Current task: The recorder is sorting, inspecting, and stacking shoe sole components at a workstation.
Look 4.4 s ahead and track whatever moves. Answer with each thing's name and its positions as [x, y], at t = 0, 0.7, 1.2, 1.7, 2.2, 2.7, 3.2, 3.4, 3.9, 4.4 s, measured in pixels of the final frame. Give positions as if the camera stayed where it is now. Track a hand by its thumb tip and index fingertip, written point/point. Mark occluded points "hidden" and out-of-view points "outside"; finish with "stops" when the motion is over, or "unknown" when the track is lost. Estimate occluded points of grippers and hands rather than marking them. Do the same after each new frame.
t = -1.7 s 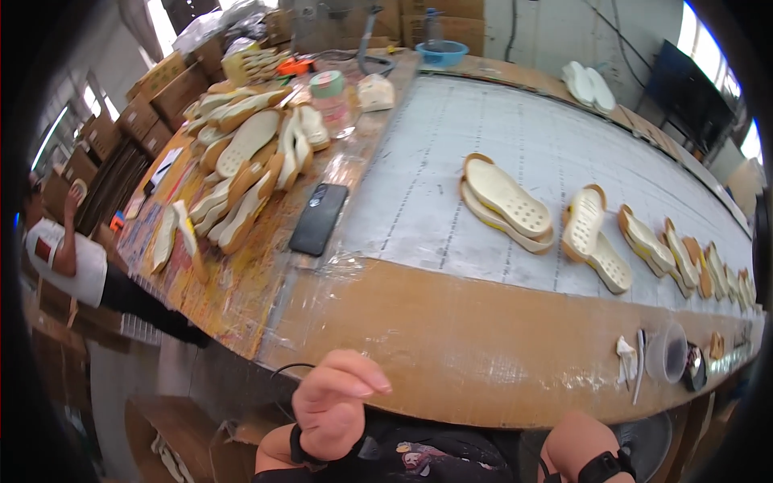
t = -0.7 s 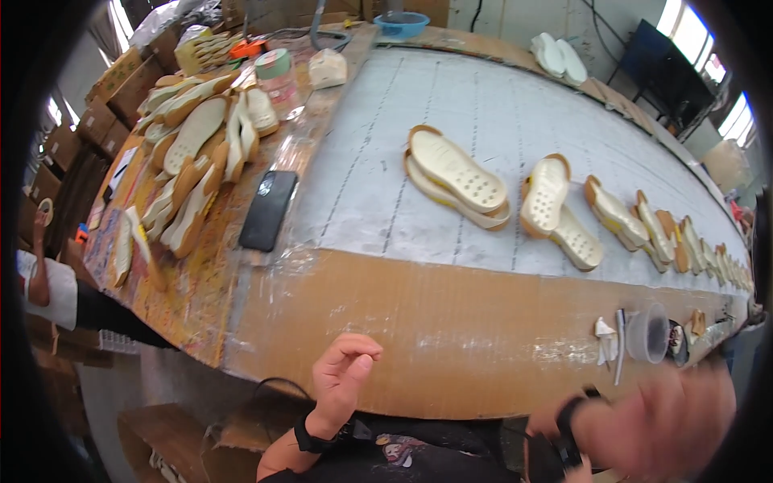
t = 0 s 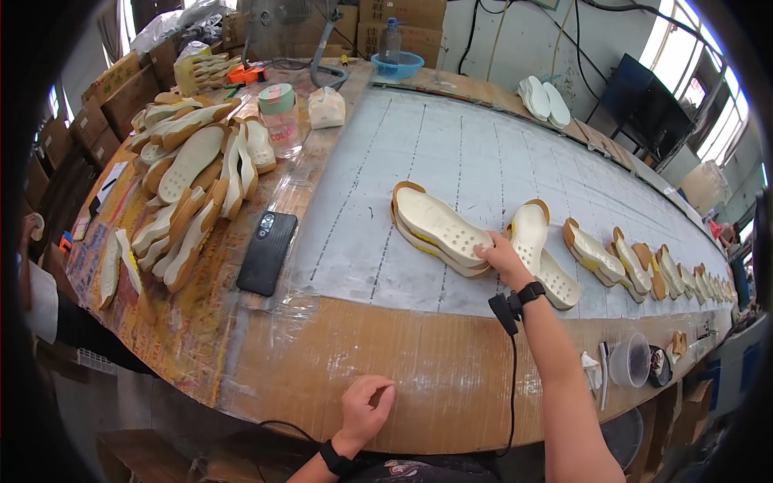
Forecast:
pair of cream and tan shoe soles: [441, 229] [405, 326] [417, 335] [408, 339] [361, 380] [370, 366] [372, 364] [370, 363] [400, 394] [400, 394]
pair of cream and tan shoe soles: [540, 254] [540, 254] [540, 254] [540, 254] [540, 254] [537, 257] [517, 261] [512, 257] [481, 306] [479, 405]
clear pen with blue tip: hidden hidden hidden hidden [475, 440] [509, 271] hidden hidden hidden hidden
left hand: [391, 389]/[389, 385] [402, 373]/[370, 333] [416, 413]/[376, 372] [399, 409]/[359, 366] [341, 376]/[369, 342] [365, 381]/[335, 346] [360, 376]/[329, 346] [359, 374]/[330, 345] [391, 381]/[350, 333] [462, 432]/[413, 372]
right hand: [475, 247]/[476, 236] [454, 388]/[435, 350] [451, 387]/[429, 366] [455, 392]/[445, 366] [419, 468]/[458, 404] [498, 273]/[503, 260] [541, 264]/[536, 256] [527, 273]/[526, 260] [496, 332]/[472, 308] [480, 415]/[455, 383]

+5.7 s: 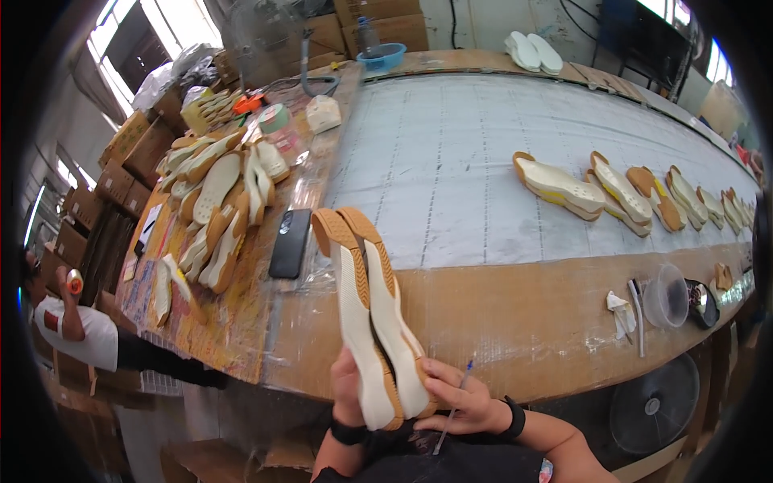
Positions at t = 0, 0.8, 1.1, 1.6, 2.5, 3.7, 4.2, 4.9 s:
pair of cream and tan shoe soles: [406, 347] [406, 347] [406, 347] [406, 347] [406, 347] hidden hidden [389, 340]
pair of cream and tan shoe soles: [372, 316] [379, 315] [356, 301] [356, 301] [356, 301] hidden hidden [341, 354]
pair of cream and tan shoe soles: [558, 186] [543, 187] [505, 195] [404, 293] [367, 305] [373, 330] [365, 324] [297, 363]
clear pen with blue tip: [454, 407] hidden hidden hidden [521, 368] [463, 396] [482, 378] hidden
left hand: [350, 342]/[375, 319] [364, 350]/[361, 321] [352, 350]/[319, 304] [361, 325]/[342, 271] [350, 329]/[305, 272] [328, 313]/[362, 292] [336, 327]/[373, 308] [284, 373]/[304, 356]
right hand: [419, 419]/[423, 377] [579, 199]/[582, 197] [540, 225]/[527, 220] [509, 352]/[471, 321] [472, 378]/[480, 290] [417, 435]/[437, 322] [444, 391]/[443, 323] [394, 328]/[382, 323]

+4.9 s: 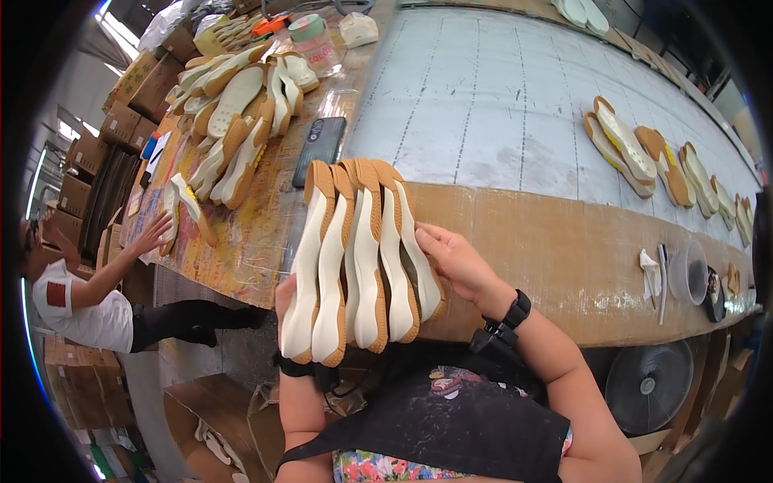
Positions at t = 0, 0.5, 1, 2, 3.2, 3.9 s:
pair of cream and tan shoe soles: [408, 251] [425, 252] [262, 143] hidden hidden hidden
pair of cream and tan shoe soles: [365, 256] [372, 263] [216, 121] hidden hidden hidden
pair of cream and tan shoe soles: [319, 263] [342, 266] [191, 97] [251, 94] hidden hidden
pair of cream and tan shoe soles: [620, 147] [620, 147] [620, 147] [620, 147] [571, 134] [473, 248]
clear pen with blue tip: hidden hidden hidden [581, 177] hidden [571, 296]
left hand: [303, 274]/[326, 257] [336, 265]/[352, 262] [164, 248]/[173, 218] [391, 257]/[396, 255] [399, 251]/[403, 247] [403, 237]/[389, 192]
right hand: [421, 232]/[407, 228] [405, 254]/[395, 255] [255, 103]/[240, 115] [578, 170]/[584, 165] [574, 152]/[576, 147] [544, 293]/[509, 260]

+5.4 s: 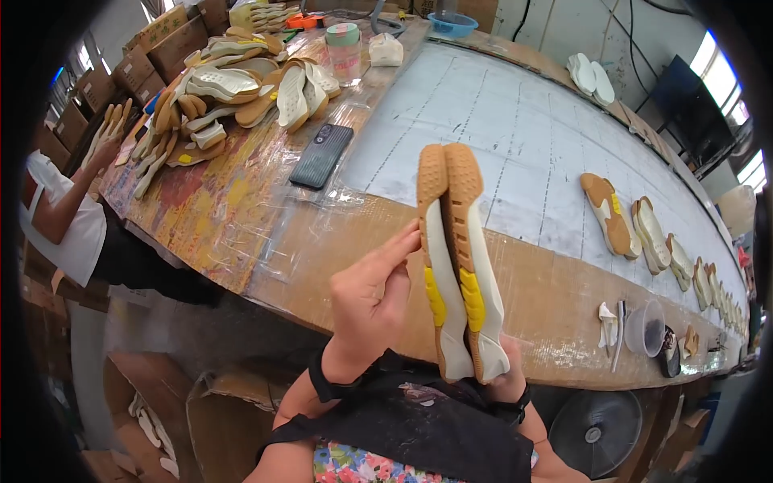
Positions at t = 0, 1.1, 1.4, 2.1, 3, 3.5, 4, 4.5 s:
pair of cream and tan shoe soles: [459, 263] [437, 278] [431, 277] [390, 271] [379, 250] [381, 260] [389, 258] [388, 259]
pair of cream and tan shoe soles: [610, 215] [610, 215] [610, 215] [610, 215] [610, 215] [559, 190] [576, 196] [557, 191]
clear pen with blue tip: hidden [461, 311] [457, 307] [438, 339] hidden hidden hidden hidden
left hand: [399, 264]/[410, 229] [416, 289]/[417, 252] [406, 289]/[408, 252] [347, 264]/[375, 250] [352, 237]/[358, 222] [357, 264]/[360, 248] [367, 267]/[367, 254] [378, 270]/[380, 254]
right hand: [478, 350]/[465, 316] [444, 294]/[436, 276] [437, 290]/[427, 279] [408, 362]/[428, 306] [681, 373]/[679, 355] [555, 221]/[573, 203] [604, 215]/[601, 220] [599, 223]/[600, 220]

